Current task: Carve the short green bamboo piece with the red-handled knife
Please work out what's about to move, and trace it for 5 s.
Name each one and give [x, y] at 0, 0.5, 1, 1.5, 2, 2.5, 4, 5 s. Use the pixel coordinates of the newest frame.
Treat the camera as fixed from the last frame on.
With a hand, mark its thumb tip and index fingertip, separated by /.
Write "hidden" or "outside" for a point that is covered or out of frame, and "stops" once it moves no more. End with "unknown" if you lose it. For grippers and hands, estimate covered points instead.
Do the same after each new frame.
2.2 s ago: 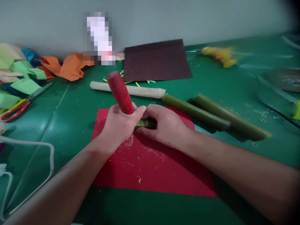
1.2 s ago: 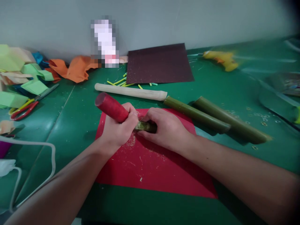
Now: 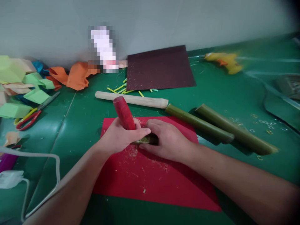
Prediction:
red-handled carving knife: [127, 117] [128, 117] [127, 116] [123, 116] [122, 116] [114, 116] [117, 122] [120, 125]
left hand: [148, 129]/[137, 136] [141, 128]/[139, 133] [141, 128]/[138, 133] [139, 127]/[137, 133] [136, 128]/[136, 134] [129, 121]/[129, 131] [138, 122]/[133, 133] [141, 126]/[134, 137]
right hand: [141, 144]/[147, 137] [143, 145]/[144, 137] [143, 144]/[146, 137] [144, 145]/[146, 137] [145, 143]/[145, 136] [145, 143]/[144, 136] [143, 143]/[141, 135] [143, 145]/[142, 137]

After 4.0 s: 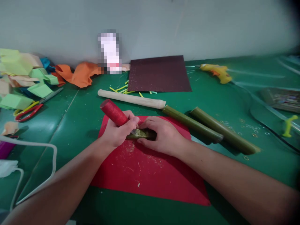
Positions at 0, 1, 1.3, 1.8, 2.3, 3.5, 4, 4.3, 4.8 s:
red-handled carving knife: [118, 116] [120, 119] [122, 120] [127, 124] [129, 115] [138, 114] [138, 111] [135, 111] [137, 114]
short green bamboo piece: [142, 134] [144, 135] [146, 135] [148, 138] [147, 138] [145, 137] [146, 139] stops
left hand: [138, 118]/[132, 128] [140, 121]/[133, 132] [142, 121]/[135, 131] [146, 127]/[137, 136] [149, 125]/[139, 131] [152, 127]/[145, 130] [151, 125]/[143, 131] [152, 124]/[144, 131] [153, 129]/[145, 133]
right hand: [140, 139]/[139, 132] [141, 141]/[140, 134] [142, 141]/[140, 132] [142, 141]/[145, 136] [143, 140]/[142, 133] [143, 140]/[146, 134] [144, 142]/[145, 137] [144, 142]/[145, 138] [144, 141]/[147, 139]

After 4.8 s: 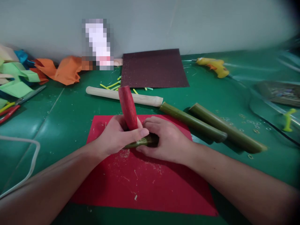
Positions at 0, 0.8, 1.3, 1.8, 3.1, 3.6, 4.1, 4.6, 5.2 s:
red-handled carving knife: [130, 113] [126, 113] [126, 113] [124, 113] [121, 113] [111, 113] [105, 114] [108, 113] [115, 114]
left hand: [150, 131]/[140, 135] [146, 127]/[138, 134] [145, 127]/[138, 134] [146, 126]/[140, 131] [145, 125]/[136, 136] [129, 118]/[131, 135] [125, 119]/[131, 133] [130, 117]/[132, 132] [136, 122]/[136, 126]
right hand: [139, 144]/[143, 141] [139, 145]/[143, 140] [139, 145]/[144, 140] [139, 145]/[144, 139] [139, 146]/[146, 140] [143, 130]/[147, 132] [142, 133]/[144, 135] [146, 126]/[143, 134] [138, 143]/[139, 135]

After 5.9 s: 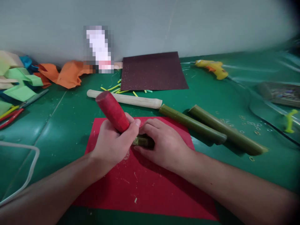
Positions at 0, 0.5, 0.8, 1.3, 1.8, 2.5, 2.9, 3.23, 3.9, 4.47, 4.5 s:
red-handled carving knife: [117, 117] [118, 122] [112, 129] [107, 124] [110, 136] [116, 127] [115, 123] [113, 120] [121, 125] [127, 126] [127, 126]
short green bamboo piece: [142, 142] [143, 141] [143, 141] [141, 140] [142, 140] [143, 139] [142, 139] [142, 139] [145, 137] stops
left hand: [137, 122]/[134, 133] [137, 125]/[136, 132] [137, 128]/[133, 139] [130, 124]/[129, 136] [135, 131]/[133, 139] [140, 127]/[134, 140] [136, 126]/[129, 140] [135, 124]/[131, 136] [138, 128]/[133, 137] [139, 128]/[135, 137] [140, 129]/[135, 138]

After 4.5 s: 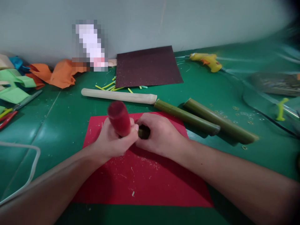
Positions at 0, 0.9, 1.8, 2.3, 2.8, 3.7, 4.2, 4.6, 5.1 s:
red-handled carving knife: [121, 122] [113, 118] [109, 115] [111, 115] [117, 119] [118, 122] [104, 115] [116, 121] [108, 115]
left hand: [135, 125]/[130, 133] [134, 121]/[129, 132] [131, 117]/[126, 129] [132, 119]/[127, 130] [135, 124]/[127, 135] [137, 126]/[125, 137] [130, 116]/[125, 131] [135, 125]/[127, 137] [132, 119]/[125, 134]

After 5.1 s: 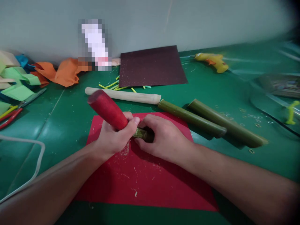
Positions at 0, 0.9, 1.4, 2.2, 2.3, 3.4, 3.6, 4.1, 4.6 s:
red-handled carving knife: [113, 114] [115, 117] [116, 118] [123, 120] [119, 119] [119, 117] [123, 119] [115, 115] [120, 116]
left hand: [137, 119]/[129, 134] [140, 119]/[136, 128] [137, 122]/[131, 134] [142, 124]/[135, 136] [141, 120]/[136, 131] [139, 122]/[132, 133] [142, 125]/[135, 136] [137, 119]/[131, 133] [141, 120]/[136, 128]

